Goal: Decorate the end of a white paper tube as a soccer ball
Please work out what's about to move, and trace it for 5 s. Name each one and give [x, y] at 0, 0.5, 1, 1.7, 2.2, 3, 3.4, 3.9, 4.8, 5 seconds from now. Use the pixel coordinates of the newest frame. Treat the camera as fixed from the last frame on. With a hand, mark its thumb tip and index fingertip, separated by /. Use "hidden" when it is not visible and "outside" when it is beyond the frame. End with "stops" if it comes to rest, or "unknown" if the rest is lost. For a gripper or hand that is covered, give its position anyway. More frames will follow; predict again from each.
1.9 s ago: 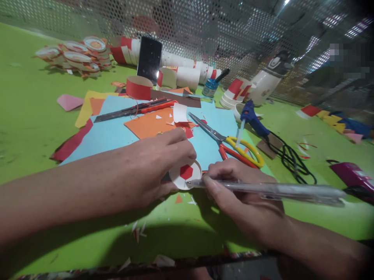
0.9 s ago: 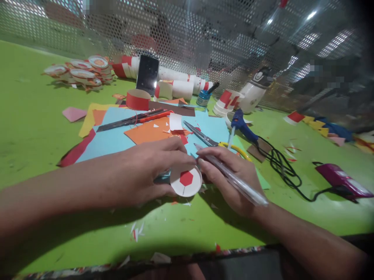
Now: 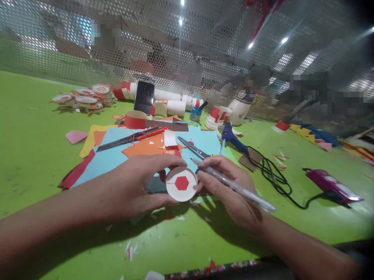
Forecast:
white paper tube with red hexagon: [182, 184] [183, 181] [175, 179] [172, 187] stops
clear silver pen: [233, 185] [229, 180] [229, 192] [227, 183] [222, 184] [221, 184] stops
left hand: [180, 202]/[187, 173] [180, 194]/[190, 169] [174, 193]/[183, 162] [168, 201]/[178, 176] stops
right hand: [195, 178]/[200, 170] [194, 181]/[198, 170] [195, 180]/[198, 171] [188, 187]/[189, 191] [185, 190]/[186, 194] [185, 189]/[185, 193] [185, 189]/[185, 194] stops

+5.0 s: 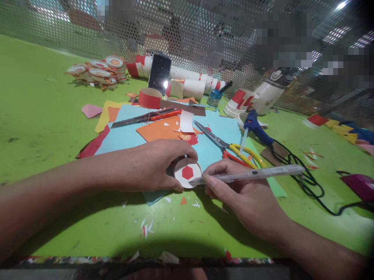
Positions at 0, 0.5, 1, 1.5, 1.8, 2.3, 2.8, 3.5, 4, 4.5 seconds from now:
white paper tube with red hexagon: [188, 173] [188, 172] [188, 173] [189, 173] [189, 174] [189, 174] [193, 174] [200, 163] [190, 171] [189, 170]
clear silver pen: [247, 175] [245, 176] [246, 176] [246, 175] [245, 177] [245, 177] [269, 175] [258, 176] [263, 169] [250, 175]
left hand: [184, 186]/[194, 164] [184, 186]/[194, 163] [184, 184]/[195, 165] [185, 183]/[197, 165] [184, 182]/[197, 167] [186, 182]/[199, 170] [191, 188]/[215, 145] [200, 181]/[209, 142] [185, 183]/[205, 146] [183, 184]/[202, 149]
right hand: [203, 178]/[204, 184] [203, 180]/[204, 186] [203, 179]/[205, 186] [204, 179]/[205, 186] [202, 181]/[204, 188] [203, 181]/[205, 187] [230, 152]/[222, 149] [211, 164]/[215, 158] [232, 161]/[214, 174] [207, 174]/[204, 175]

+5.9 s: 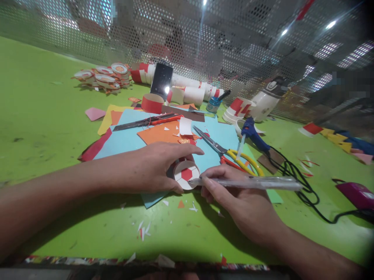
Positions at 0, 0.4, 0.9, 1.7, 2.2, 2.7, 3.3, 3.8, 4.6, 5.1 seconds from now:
white paper tube with red hexagon: [186, 174] [186, 174] [187, 174] [187, 174] [187, 175] [187, 174] [188, 175] [188, 176] [188, 175] [194, 178]
clear silver pen: [245, 183] [245, 184] [245, 184] [245, 182] [244, 184] [245, 183] [244, 182] [244, 183] [249, 180] [256, 187]
left hand: [181, 188]/[201, 153] [181, 188]/[201, 154] [181, 188]/[202, 154] [181, 186]/[201, 154] [181, 186]/[201, 155] [182, 186]/[202, 156] [183, 186]/[204, 156] [185, 187]/[206, 159] [185, 185]/[206, 157] [189, 191]/[207, 157]
right hand: [203, 180]/[200, 185] [202, 181]/[200, 187] [203, 180]/[200, 185] [202, 180]/[201, 185] [201, 183]/[201, 188] [202, 181]/[200, 186] [203, 182]/[202, 186] [201, 183]/[200, 189] [208, 177]/[205, 183] [215, 164]/[213, 159]

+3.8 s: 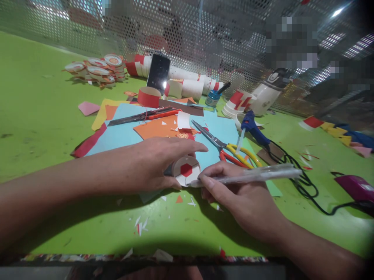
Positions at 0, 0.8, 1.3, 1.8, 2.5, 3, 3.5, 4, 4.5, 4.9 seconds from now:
white paper tube with red hexagon: [186, 170] [186, 170] [192, 172] [203, 161] [186, 168] stops
clear silver pen: [243, 177] [249, 173] [256, 181] [259, 173] [264, 161] [244, 169] stops
left hand: [183, 182]/[205, 153] [183, 180]/[204, 152] [187, 186]/[205, 151] [201, 181]/[211, 153] [186, 183]/[200, 149] [185, 184]/[200, 148] [183, 184]/[198, 146] [184, 183]/[200, 145] stops
right hand: [200, 177]/[199, 184] [207, 172]/[204, 178] [214, 158]/[212, 153] [212, 160]/[216, 153] [231, 151]/[212, 160] [204, 166]/[204, 169] [202, 170]/[204, 178] stops

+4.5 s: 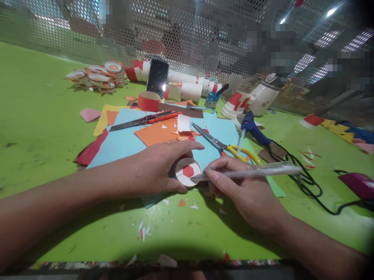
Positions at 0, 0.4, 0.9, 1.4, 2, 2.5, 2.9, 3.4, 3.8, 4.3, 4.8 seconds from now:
white paper tube with red hexagon: [188, 172] [189, 172] [189, 172] [189, 172] [189, 172] [189, 172] [190, 172] [191, 171] [197, 177] [200, 173] [198, 166]
clear silver pen: [245, 173] [245, 174] [245, 173] [244, 172] [245, 173] [245, 173] [244, 175] [246, 175] [258, 171] [251, 170] [256, 173]
left hand: [185, 188]/[201, 149] [185, 187]/[202, 149] [186, 186]/[202, 149] [186, 186]/[203, 149] [188, 186]/[204, 151] [188, 186]/[204, 151] [186, 184]/[205, 151] [190, 185]/[209, 152] [196, 191]/[217, 154] [203, 191]/[212, 158] [199, 183]/[210, 142]
right hand: [205, 172]/[207, 180] [204, 173]/[207, 182] [204, 171]/[207, 180] [206, 174]/[208, 184] [205, 174]/[207, 183] [206, 174]/[209, 183] [205, 176]/[207, 185] [209, 174]/[210, 183] [224, 154]/[219, 149] [209, 168]/[213, 159] [219, 158]/[217, 158]

